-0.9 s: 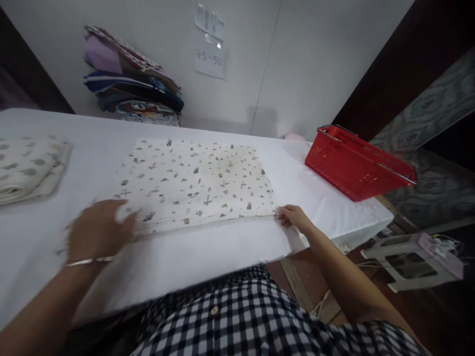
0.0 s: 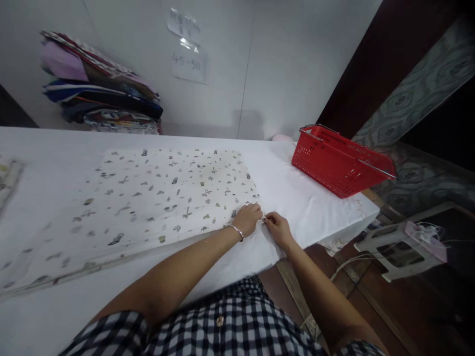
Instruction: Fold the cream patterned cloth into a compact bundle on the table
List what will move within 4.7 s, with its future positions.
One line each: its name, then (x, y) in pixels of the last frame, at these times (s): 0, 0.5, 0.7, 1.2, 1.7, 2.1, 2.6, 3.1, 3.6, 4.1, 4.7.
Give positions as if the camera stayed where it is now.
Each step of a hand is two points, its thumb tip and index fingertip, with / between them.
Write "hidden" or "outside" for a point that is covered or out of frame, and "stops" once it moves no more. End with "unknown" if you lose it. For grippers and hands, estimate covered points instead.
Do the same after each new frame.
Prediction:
left hand: (257, 217)/(260, 219) (261, 216)/(262, 217) (263, 217)/(263, 217) (265, 217)/(265, 218) (265, 217)/(264, 219) (264, 216)/(266, 215) (261, 219)/(262, 214) (234, 222)/(232, 223) (228, 221)/(234, 223) (227, 220)/(232, 225) (233, 227)/(232, 227)

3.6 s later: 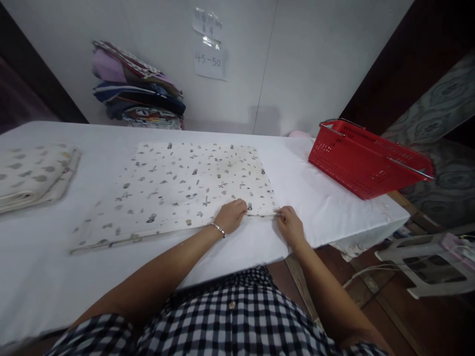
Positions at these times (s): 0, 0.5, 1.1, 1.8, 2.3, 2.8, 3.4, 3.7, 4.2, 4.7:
right hand: (280, 217)/(276, 212) (275, 214)/(271, 212) (275, 215)/(270, 211) (277, 212)/(275, 214) (277, 212)/(274, 215) (279, 216)/(274, 213) (270, 216)/(267, 218) (267, 219)/(262, 218) (266, 216)/(264, 219) (270, 219)/(268, 221)

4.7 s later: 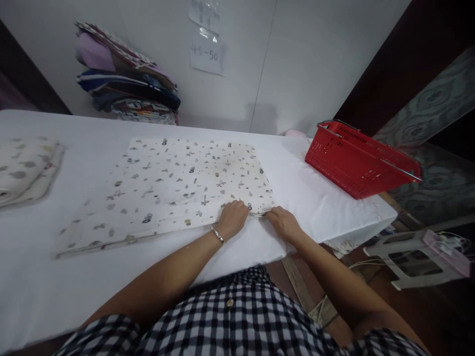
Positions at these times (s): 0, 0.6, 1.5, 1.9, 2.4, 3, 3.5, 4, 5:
cream cloth with small printed motifs: (183, 184) (182, 186) (182, 186) (182, 185) (182, 186) (194, 184) (197, 185) (201, 185) (195, 185)
left hand: (248, 211)/(245, 214) (248, 211)/(244, 215) (248, 209)/(244, 214) (248, 210)/(245, 213) (249, 211)/(245, 215) (250, 216)/(246, 218) (247, 217)/(246, 218) (234, 221)/(237, 220) (195, 222)/(196, 221)
right hand: (269, 219)/(267, 221) (280, 213)/(276, 210) (274, 213)/(270, 209) (276, 211)/(279, 210) (281, 214)/(278, 209) (282, 217)/(282, 212) (256, 225)/(251, 214) (254, 226)/(247, 219) (233, 219)/(228, 217)

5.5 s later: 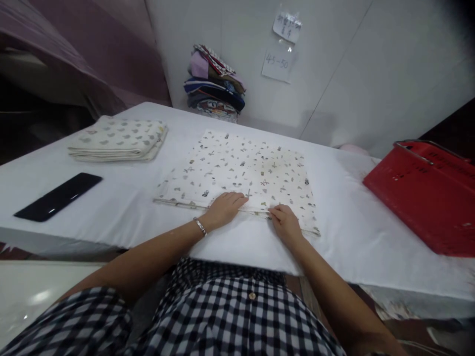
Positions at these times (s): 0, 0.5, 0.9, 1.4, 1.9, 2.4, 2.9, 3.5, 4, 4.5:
left hand: (237, 206)/(247, 201) (258, 213)/(263, 214) (260, 212)/(261, 213) (257, 212)/(261, 212) (257, 211)/(260, 211) (254, 211)/(259, 214) (264, 214)/(263, 216) (265, 214)/(264, 215) (256, 212)/(258, 213) (255, 210)/(259, 209)

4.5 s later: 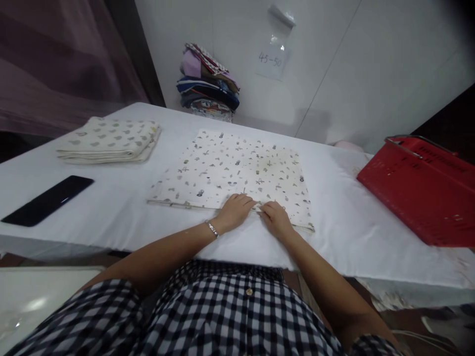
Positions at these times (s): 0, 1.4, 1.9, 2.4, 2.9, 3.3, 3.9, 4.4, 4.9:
left hand: (250, 209)/(254, 207) (254, 218)/(253, 213) (251, 215)/(250, 216) (189, 211)/(198, 202) (150, 197)/(148, 202) (146, 197)/(143, 194) (149, 197)/(140, 199) (141, 198)/(139, 203) (140, 196)/(139, 197)
right hand: (261, 212)/(258, 210) (261, 218)/(254, 214) (254, 219)/(249, 215) (254, 222)/(248, 219) (255, 220)/(252, 215) (253, 222)/(250, 216) (250, 224)/(248, 218) stops

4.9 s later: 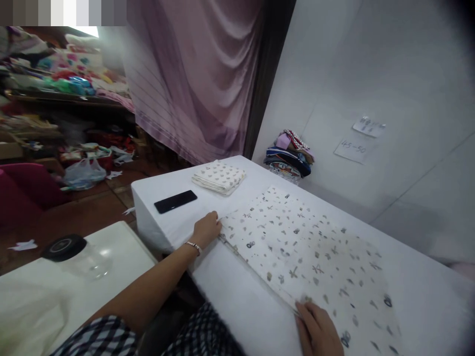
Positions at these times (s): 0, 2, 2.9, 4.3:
cream cloth with small printed motifs: (303, 248) (299, 245) (295, 241) (294, 246)
left hand: (218, 222)/(217, 221) (262, 213)/(257, 202) (283, 199)/(281, 193) (270, 203)/(267, 194)

